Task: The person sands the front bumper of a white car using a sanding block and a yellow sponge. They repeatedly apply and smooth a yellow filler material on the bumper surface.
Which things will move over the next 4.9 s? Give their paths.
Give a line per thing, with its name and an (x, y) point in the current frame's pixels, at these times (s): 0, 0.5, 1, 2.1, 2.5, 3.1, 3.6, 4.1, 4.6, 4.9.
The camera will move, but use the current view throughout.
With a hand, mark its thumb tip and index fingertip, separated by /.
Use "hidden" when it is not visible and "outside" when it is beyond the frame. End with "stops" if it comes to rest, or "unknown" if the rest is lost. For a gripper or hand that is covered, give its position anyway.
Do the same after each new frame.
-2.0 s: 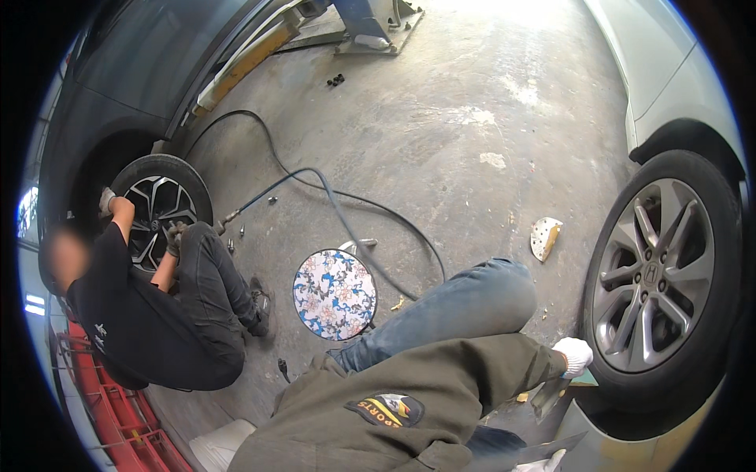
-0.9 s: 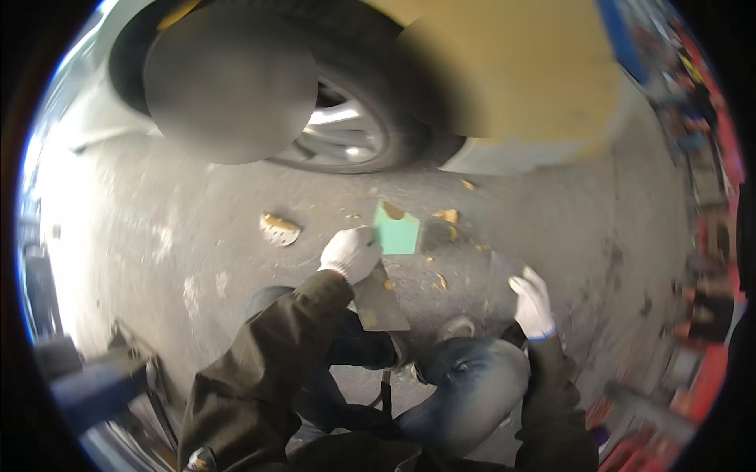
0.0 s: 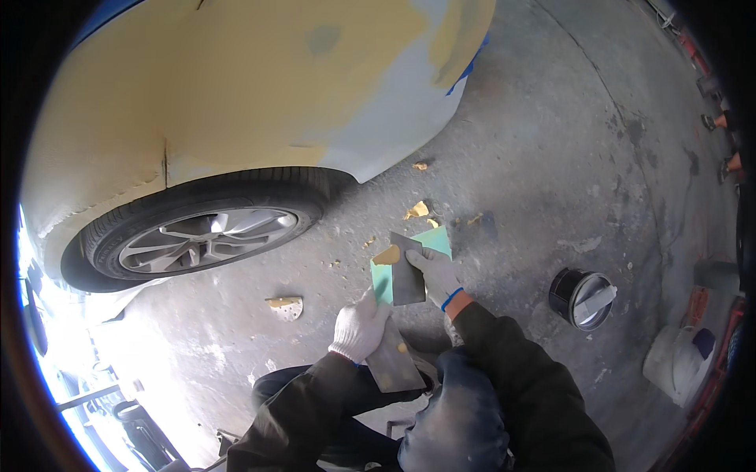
green plastic spreader: (385, 271) (442, 239) (341, 241) (313, 237) stops
long metal putty plate: (393, 359) (392, 360) (312, 294) (338, 426) outside outside (266, 469) outside (252, 464) outside
wide dark metal scraper: (406, 269) (394, 264) (512, 271) (428, 359) outside outside outside (305, 364) outside outside
left hand: (387, 306)/(378, 288) (390, 305)/(381, 302) (305, 244)/(304, 241) (232, 396)/(265, 392) outside/(203, 469) (159, 450)/(173, 443) (179, 440)/(200, 437) (218, 448)/(247, 451) (179, 444)/(200, 435) outside
right hand: (408, 252)/(404, 254) (394, 247)/(392, 248) (519, 264)/(512, 255) (532, 374)/(497, 319) outside unknown

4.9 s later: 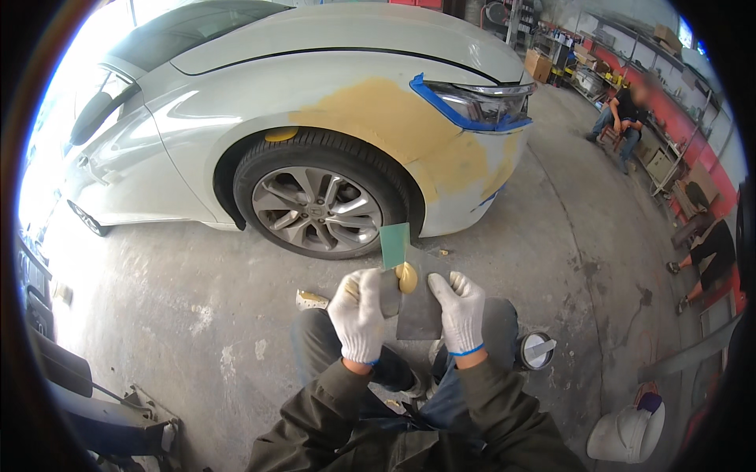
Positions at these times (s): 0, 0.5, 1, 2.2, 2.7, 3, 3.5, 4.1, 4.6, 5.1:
long metal putty plate: (389, 293) (406, 328) (362, 305) (256, 277) (304, 248) (276, 241) (245, 247) (248, 246) (262, 245) (260, 243)
wide dark metal scraper: (422, 301) (450, 264) (425, 291) (221, 241) (308, 218) (289, 215) (252, 233) (250, 220) (268, 216) (262, 213)
yellow plastic spreader: (280, 135) (280, 135) (280, 135) (280, 135) (280, 135) (280, 135) (280, 135) (321, 202) (409, 193) (410, 173)
left hand: (369, 272)/(378, 276) (383, 313)/(379, 308) (320, 279)/(326, 282) (221, 260)/(232, 267) (296, 229)/(303, 237) (278, 217)/(283, 230) (231, 218)/(241, 230) (230, 217)/(241, 227) (250, 206)/(258, 218) (247, 205)/(251, 218)
right hand: (432, 274)/(430, 284) (459, 261)/(452, 247) (437, 297)/(430, 287) (230, 250)/(233, 243) (311, 221)/(312, 221) (282, 218)/(290, 219) (282, 143)/(309, 125) (328, 207)/(344, 193) (412, 193)/(422, 194) (403, 175)/(411, 176)

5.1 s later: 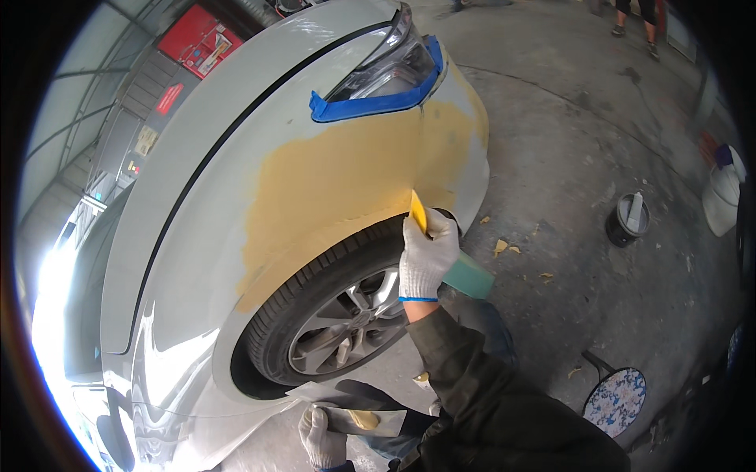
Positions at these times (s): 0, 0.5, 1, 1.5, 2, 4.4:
yellow plastic spreader: (418, 212) (405, 217) (397, 225) (418, 216) (379, 226) (369, 232)
right hand: (410, 219)/(417, 212) (395, 226)/(409, 214) (391, 235)/(404, 223) (411, 224)/(420, 217) (372, 236)/(386, 226) (368, 243)/(380, 228)

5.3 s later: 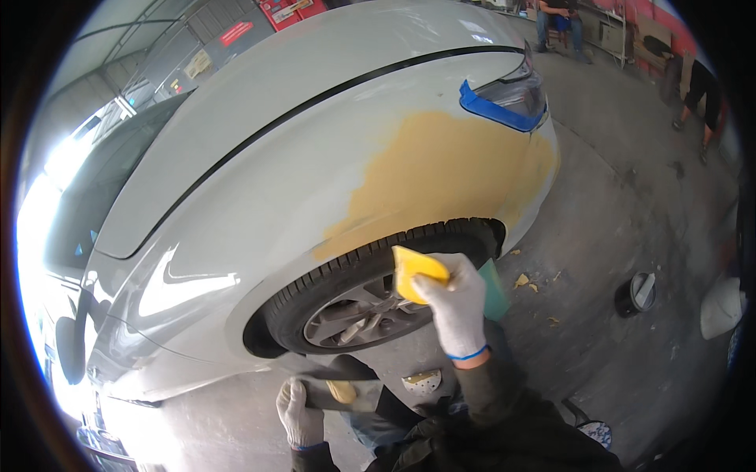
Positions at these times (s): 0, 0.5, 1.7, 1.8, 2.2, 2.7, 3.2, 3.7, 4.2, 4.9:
long metal putty plate: (340, 394) (379, 363) (358, 372) (355, 372) (347, 375) (341, 378) (343, 376) (358, 373) (362, 379) (366, 381)
wide dark metal scraper: (325, 366) (323, 324) (311, 341) (308, 339) (304, 346) (299, 349) (302, 347) (321, 341) (332, 348) (337, 348)
yellow plastic spreader: (418, 274) (429, 329) (404, 313) (406, 352) (454, 160) (457, 125) (405, 161) (465, 321) (555, 175) (533, 132)
left hand: (291, 379)/(310, 380) (319, 349)/(334, 344) (300, 362)/(319, 359) (297, 361)/(317, 356) (293, 366)/(311, 364) (289, 368)/(308, 366) (289, 368)/(308, 365) (306, 357)/(330, 356) (313, 364)/(331, 373) (313, 366)/(330, 361)
right hand: (413, 278)/(422, 262) (431, 334)/(423, 313) (407, 318)/(402, 296) (412, 357)/(399, 340) (455, 162)/(454, 143) (454, 132)/(463, 120) (403, 172)/(410, 160) (466, 317)/(459, 310) (555, 172)/(558, 164) (535, 137)/(538, 123)

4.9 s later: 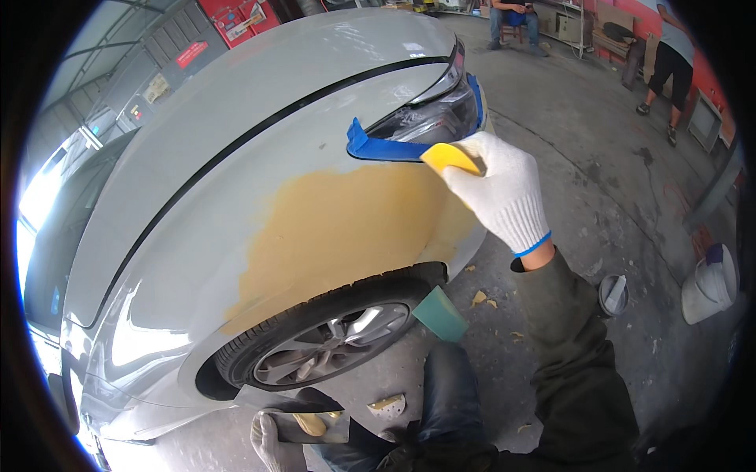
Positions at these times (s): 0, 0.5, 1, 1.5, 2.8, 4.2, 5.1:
yellow plastic spreader: (450, 162) (478, 175) (455, 176) (463, 176) (459, 253) (470, 183) (447, 242)
right hand: (452, 168)/(457, 149) (477, 173)/(486, 166) (450, 171)/(460, 161) (457, 167)/(471, 165) (458, 244)/(466, 235) (472, 166)/(476, 173) (447, 226)/(459, 231)

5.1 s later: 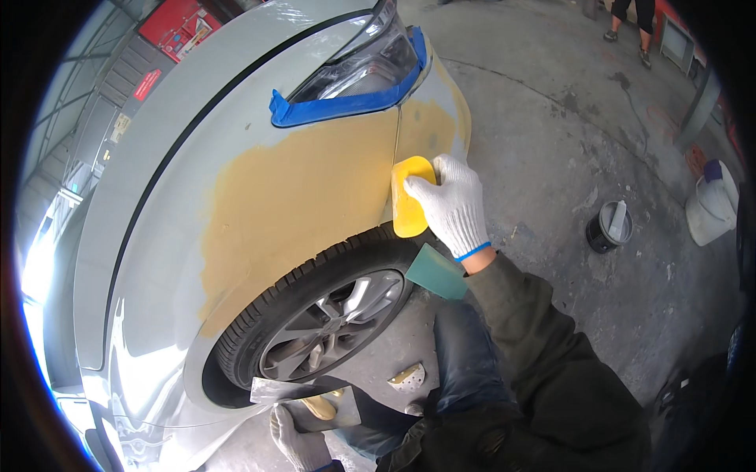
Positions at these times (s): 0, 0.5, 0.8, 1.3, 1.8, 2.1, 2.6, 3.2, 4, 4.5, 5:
long metal putty plate: (321, 409) (318, 411) (317, 413) (325, 405) (321, 384) (359, 380) (345, 379) (323, 414) (319, 419) stops
wide dark metal scraper: (285, 391) (282, 393) (280, 394) (275, 389) (264, 372) (303, 364) (294, 367) (287, 397) (283, 402) stops
yellow plastic spreader: (412, 195) (401, 228) (392, 242) (411, 288) (402, 356) (412, 362) (418, 353) (446, 136) (420, 113) (417, 148) (433, 122)
left hand: (273, 408)/(291, 403) (271, 412)/(286, 401) (270, 413)/(284, 402) (271, 409)/(292, 398) (271, 396)/(284, 382) (305, 388)/(315, 376) (297, 392)/(311, 379) (296, 415)/(296, 402) (276, 423)/(288, 404) stops
right hand: (407, 178)/(423, 181) (400, 216)/(415, 220) (392, 234)/(404, 236) (413, 286)/(416, 269) (405, 354)/(396, 336) (412, 355)/(398, 335) (417, 349)/(404, 334) (450, 143)/(452, 132) (434, 121)/(426, 122) (423, 162)/(423, 161) (432, 129)/(435, 115)

